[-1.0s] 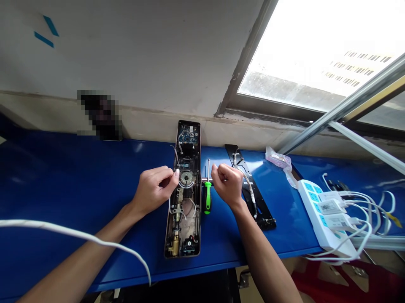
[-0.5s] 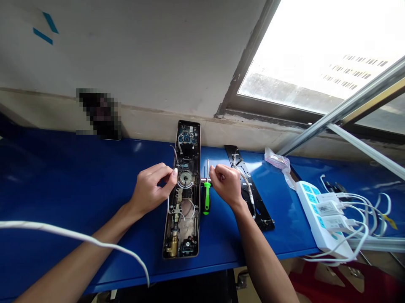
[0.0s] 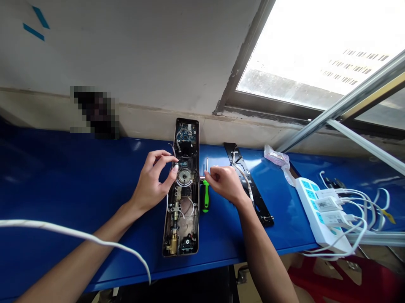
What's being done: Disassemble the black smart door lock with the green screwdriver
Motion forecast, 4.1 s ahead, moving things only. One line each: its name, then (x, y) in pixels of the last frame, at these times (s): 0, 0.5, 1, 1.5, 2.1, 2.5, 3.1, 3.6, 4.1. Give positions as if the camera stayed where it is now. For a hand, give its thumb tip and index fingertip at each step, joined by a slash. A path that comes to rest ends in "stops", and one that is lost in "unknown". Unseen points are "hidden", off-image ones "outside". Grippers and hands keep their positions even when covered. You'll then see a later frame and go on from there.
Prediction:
green and black screwdriver: (206, 190) (209, 186) (217, 168) (219, 162) (224, 160) (223, 160) (226, 160) (244, 143) (250, 143)
black smart door lock body: (184, 187) (184, 187) (183, 187) (183, 187) (181, 198) (188, 209) (194, 216) (193, 213) (193, 213)
left hand: (175, 168)/(178, 163) (178, 165)/(172, 153) (177, 166)/(172, 155) (178, 166)/(174, 158) (176, 174)/(170, 152) (184, 180)/(186, 164) (190, 185)/(188, 158) (218, 170)/(226, 164) (218, 172)/(218, 175)
right hand: (205, 174)/(219, 183) (201, 179)/(212, 184) (214, 167)/(222, 167) (216, 162)/(223, 163) (220, 160)/(223, 159) (220, 160)/(223, 159) (223, 160)/(226, 158) (240, 142)/(247, 140) (239, 146)/(246, 139)

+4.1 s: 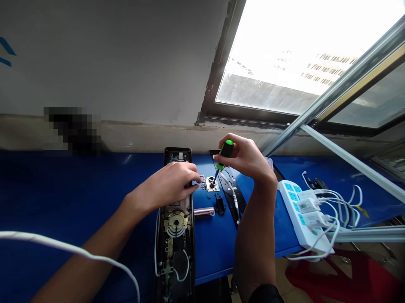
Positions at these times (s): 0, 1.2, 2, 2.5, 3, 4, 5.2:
green and black screwdriver: (223, 158) (220, 146) (223, 144) (199, 123) (176, 111) (165, 116) (166, 125)
left hand: (197, 186)/(198, 189) (178, 192)/(185, 186) (185, 183)/(188, 186) (173, 163)/(172, 165) (166, 165)/(170, 144) (166, 166)/(172, 148) (167, 166)/(173, 149)
right hand: (215, 160)/(222, 153) (215, 130)/(227, 125) (218, 126)/(236, 121) (199, 131)/(224, 76) (177, 127)/(182, 79) (167, 126)/(164, 88) (168, 124)/(166, 107)

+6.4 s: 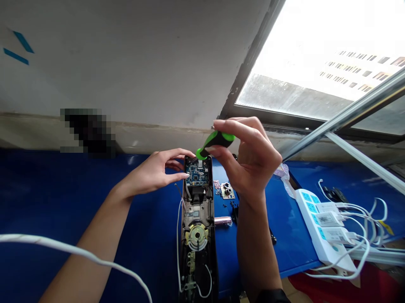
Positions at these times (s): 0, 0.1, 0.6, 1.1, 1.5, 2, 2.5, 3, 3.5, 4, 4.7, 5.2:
green and black screwdriver: (212, 144) (213, 145) (211, 142) (205, 141) (209, 140) (208, 143) (209, 141) (213, 142) (256, 160) (239, 169) (232, 170) (235, 168)
left hand: (191, 176)/(195, 157) (191, 176)/(195, 157) (191, 176)/(195, 157) (190, 176)/(195, 157) (190, 176)/(194, 157) (192, 173)/(194, 157) (192, 172)/(194, 158) (192, 172)/(195, 156) (212, 172)/(216, 162) (225, 200)/(232, 199) stops
right hand: (213, 146)/(215, 124) (218, 144)/(217, 124) (226, 140)/(216, 112) (220, 144)/(205, 115) (209, 147)/(206, 114) (199, 148)/(204, 127) (202, 148)/(206, 118) (205, 149)/(211, 124) (248, 168)/(258, 139) (235, 175)/(236, 164) (229, 177)/(231, 166) (230, 175)/(232, 163)

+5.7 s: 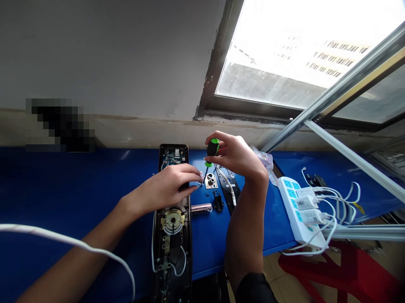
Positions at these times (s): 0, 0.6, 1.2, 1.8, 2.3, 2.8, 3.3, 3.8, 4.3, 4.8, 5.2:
green and black screwdriver: (211, 154) (214, 153) (222, 148) (238, 143) (247, 150) (248, 158) (242, 154) (220, 136) (205, 132) (200, 136) (193, 137)
left hand: (198, 187)/(204, 184) (198, 186)/(204, 184) (191, 177)/(199, 176) (196, 177)/(201, 173) (201, 179)/(206, 180) (207, 176)/(208, 182) (208, 176)/(208, 182) (181, 184)/(178, 183) (177, 181)/(170, 181) (178, 177)/(181, 164) (178, 173)/(178, 166)
right hand: (205, 160)/(209, 149) (207, 159)/(210, 146) (220, 151)/(219, 131) (237, 141)/(251, 115) (245, 150)/(255, 124) (245, 162)/(241, 146) (237, 157)/(237, 135) (218, 135)/(236, 103) (195, 139)/(221, 99) (194, 149)/(198, 110) (190, 145)/(186, 113)

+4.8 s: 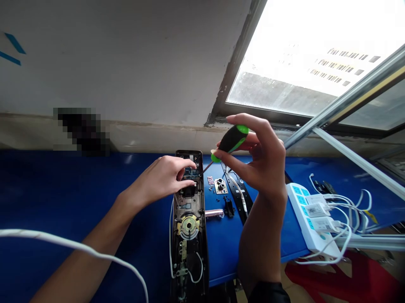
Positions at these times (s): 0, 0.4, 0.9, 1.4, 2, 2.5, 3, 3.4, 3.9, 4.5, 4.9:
green and black screwdriver: (227, 146) (220, 146) (220, 153) (220, 151) (218, 154) (223, 156) (222, 153) (222, 149) (233, 168) (223, 163) (225, 164)
left hand: (194, 182)/(196, 170) (195, 179)/(193, 171) (194, 189)/(198, 153) (189, 188)/(197, 157) (191, 190)/(196, 163) (191, 191)/(197, 165) (191, 191)/(197, 165) (192, 192)/(197, 165) (211, 196)/(216, 186) stops
right hand: (218, 157)/(228, 122) (215, 154)/(215, 125) (221, 152)/(221, 133) (234, 145)/(224, 125) (224, 157)/(218, 136) (223, 154)/(222, 135) (238, 147)/(221, 127) (219, 154)/(217, 128) (229, 171)/(228, 154) (219, 165)/(220, 153) (222, 164)/(222, 152)

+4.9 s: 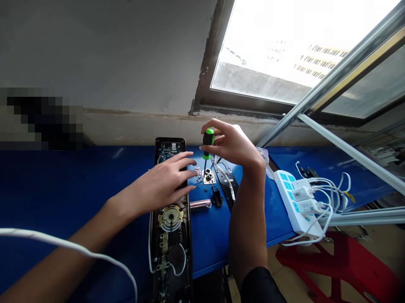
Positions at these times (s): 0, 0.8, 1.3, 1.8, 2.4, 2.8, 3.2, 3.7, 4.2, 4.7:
green and black screwdriver: (208, 149) (210, 147) (218, 134) (218, 125) (227, 119) (224, 115) (221, 108) (212, 91) (194, 99) (188, 101)
left hand: (195, 186)/(199, 176) (193, 187)/(198, 176) (183, 188)/(188, 174) (184, 180)/(183, 180) (184, 173)/(182, 173) (183, 165)/(182, 163) (177, 160)/(176, 161) (175, 156)/(175, 152) (175, 157)/(175, 145) (176, 159)/(177, 145)
right hand: (203, 150)/(204, 136) (206, 148)/(205, 134) (213, 126)/(223, 102) (216, 115)/(230, 93) (226, 109)/(246, 84) (223, 100)/(245, 84) (222, 95)/(243, 76) (204, 108)/(236, 26) (189, 117)/(191, 62) (186, 119)/(181, 63)

